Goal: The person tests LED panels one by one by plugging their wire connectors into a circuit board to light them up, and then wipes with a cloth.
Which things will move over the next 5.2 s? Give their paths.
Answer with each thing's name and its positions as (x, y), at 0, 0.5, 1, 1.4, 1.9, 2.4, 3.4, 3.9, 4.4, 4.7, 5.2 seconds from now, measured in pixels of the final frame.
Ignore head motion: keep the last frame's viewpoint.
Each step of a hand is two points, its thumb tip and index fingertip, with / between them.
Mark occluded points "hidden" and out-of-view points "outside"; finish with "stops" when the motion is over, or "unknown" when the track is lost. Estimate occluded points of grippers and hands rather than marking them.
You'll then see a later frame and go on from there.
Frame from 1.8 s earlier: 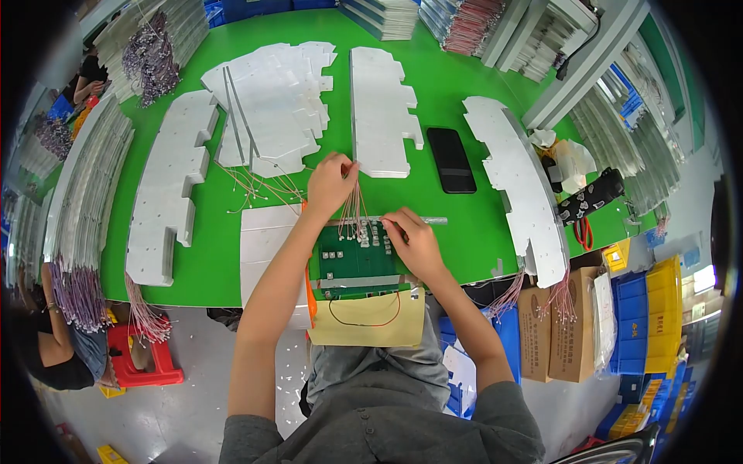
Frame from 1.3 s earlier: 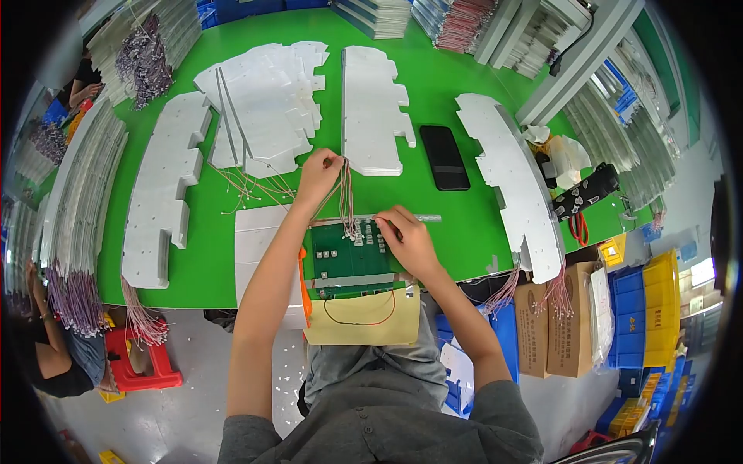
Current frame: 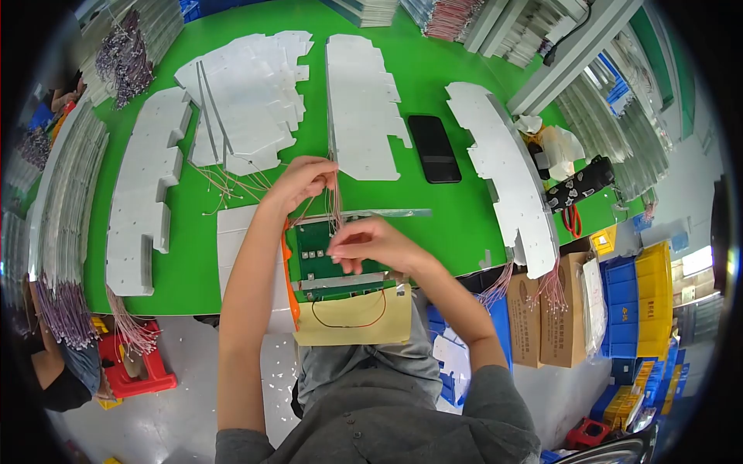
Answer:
white LED panel with wire: (363, 106) (362, 110) (360, 117) (365, 115) (358, 48) (354, 78) (245, 101) stops
left hand: (332, 165)/(332, 173) (335, 173)/(334, 183) (331, 166)/(333, 168) (338, 167)/(338, 155) (330, 159)/(327, 146) (325, 162)/(324, 149) (243, 136)/(227, 116) (320, 170)/(318, 172) (319, 159)/(322, 162) (313, 150)/(321, 150) (315, 151)/(321, 153)
right hand: (337, 248)/(334, 250) (373, 220)/(370, 217) (374, 225)/(372, 220) (371, 224)/(376, 207) (371, 224)/(379, 205) (369, 227)/(373, 217) (372, 223)/(370, 213) (374, 221)/(371, 215) (355, 208)/(349, 201) (309, 179)/(302, 178) (311, 187)/(304, 194)

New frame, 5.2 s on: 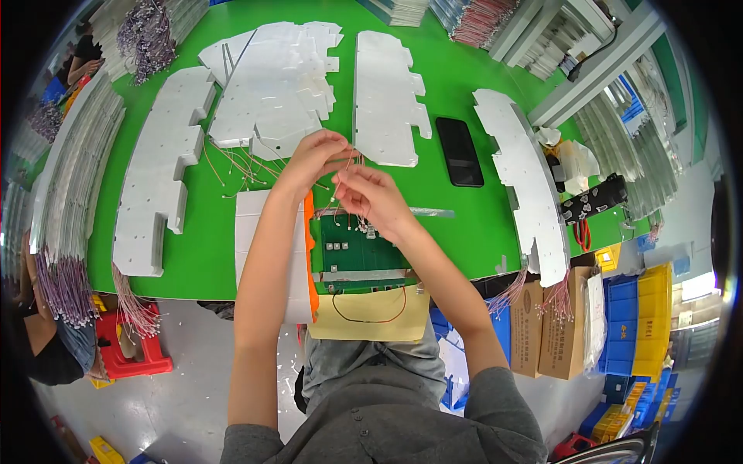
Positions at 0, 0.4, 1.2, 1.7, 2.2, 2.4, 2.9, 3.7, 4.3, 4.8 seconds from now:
white LED panel with wire: (387, 99) (392, 114) (389, 114) (389, 116) (389, 122) (392, 115) (401, 58) (387, 107) (281, 82) (277, 84)
left hand: (348, 142)/(353, 145) (366, 160)/(366, 163) (362, 167)/(358, 162) (363, 173)/(358, 164) (361, 173)/(359, 164) (363, 161)/(360, 149) (355, 154)/(353, 139) (352, 160)/(355, 146) (319, 127)/(313, 118) (353, 156)/(347, 162)
right hand: (344, 177)/(336, 184) (342, 247)/(336, 249) (403, 218)/(404, 214) (400, 224)/(401, 218) (397, 225)/(399, 217) (397, 223)/(400, 215) (397, 224)/(399, 211) (398, 221)/(400, 214) (393, 223)/(395, 215) (394, 223)/(393, 216)

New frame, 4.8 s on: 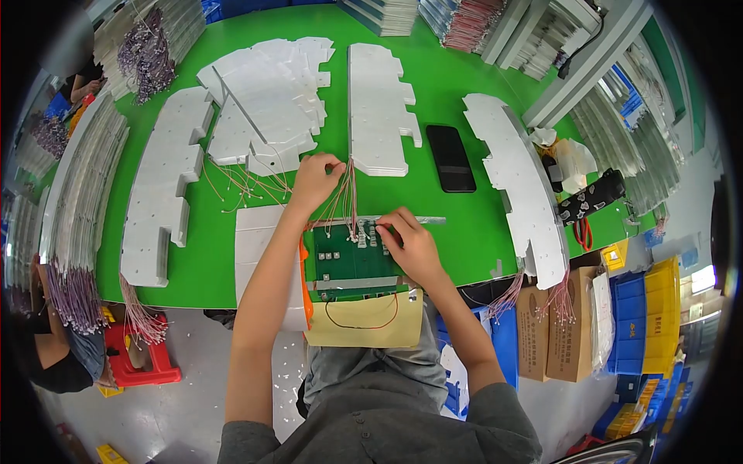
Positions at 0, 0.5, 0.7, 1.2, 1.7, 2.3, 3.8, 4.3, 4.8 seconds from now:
white LED panel with wire: (380, 109) (380, 109) (380, 109) (380, 109) (382, 112) (379, 132) (382, 135) (376, 74) (367, 113)
left hand: (344, 169)/(338, 174) (343, 171)/(340, 173) (344, 168)/(341, 168) (345, 169)/(343, 170) (357, 153)/(360, 154) (356, 173)/(352, 169) (356, 185)/(355, 187) (339, 163)/(341, 151) (337, 168)/(338, 159)
right hand: (383, 232)/(383, 225) (384, 231)/(382, 226) (384, 231)/(383, 225) (384, 231)/(382, 226) (356, 201)/(350, 200) (375, 250)/(373, 247) (390, 231)/(391, 225) (384, 230)/(389, 226) unknown

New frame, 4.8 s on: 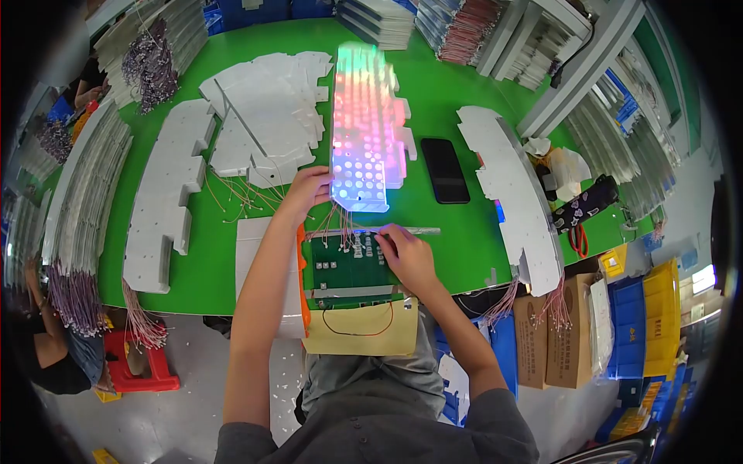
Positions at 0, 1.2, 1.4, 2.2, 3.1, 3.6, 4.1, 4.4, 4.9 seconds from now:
white LED panel with wire: (363, 128) (280, 120) stops
white LED panel with wire: hidden (376, 124) (378, 125) (369, 132) (373, 144) (372, 145) (383, 104) (390, 79) (357, 127)
left hand: (334, 181)/(335, 172) (336, 184)/(332, 183) (344, 175)/(346, 176) (338, 169)/(342, 178) (344, 187)/(342, 200) (343, 184)/(343, 186) (343, 189)/(341, 171) (341, 186)/(338, 170) (336, 179)/(335, 174)

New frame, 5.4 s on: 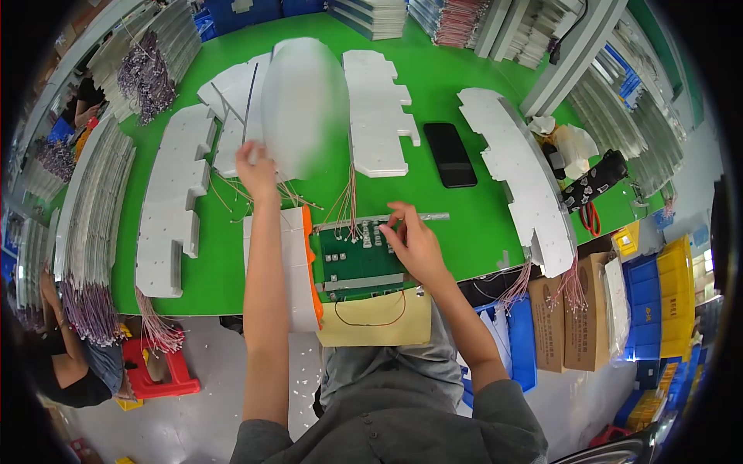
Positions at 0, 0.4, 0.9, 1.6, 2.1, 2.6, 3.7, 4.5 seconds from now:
white LED panel with wire: (378, 113) (378, 113) (378, 113) (381, 116) (374, 122) (373, 129) (374, 132) (373, 77)
left hand: (274, 149)/(270, 143) (342, 164)/(338, 161) (348, 172)/(341, 174) (359, 168)/(363, 167) (349, 164)/(353, 171) (356, 180)/(350, 196) (347, 170)/(349, 180) (344, 162)/(340, 147)
right hand: (388, 230)/(393, 210) (389, 231)/(391, 210) (390, 230)/(390, 214) (374, 212)/(367, 203) (337, 248)/(331, 251) (394, 234)/(393, 233) stops

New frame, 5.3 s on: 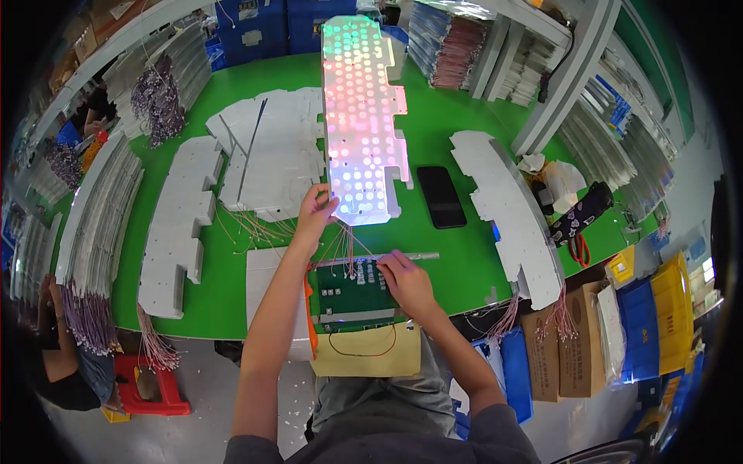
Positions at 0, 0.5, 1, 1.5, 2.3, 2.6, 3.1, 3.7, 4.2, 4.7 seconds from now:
white LED panel with wire: (360, 119) (357, 165) (358, 165) (316, 138) (279, 159) stops
white LED panel with wire: hidden (377, 164) (377, 164) (377, 164) (377, 164) (367, 168) (366, 170) (367, 181) stops
left hand: (337, 201)/(333, 189) (335, 205)/(337, 201) (334, 205)/(337, 205) (290, 187)/(283, 175) (341, 209)/(339, 211) (343, 200)/(345, 204) (349, 204)/(351, 209) (355, 215)/(353, 222) stops
right hand: (383, 267)/(384, 265) (384, 266)/(385, 264) (383, 266)/(384, 265) (385, 247)/(385, 244) (355, 224)/(356, 225) (344, 225)/(339, 234) (332, 255)/(328, 266) (361, 283)/(354, 279) (385, 262)/(381, 252) (385, 261)/(379, 252)

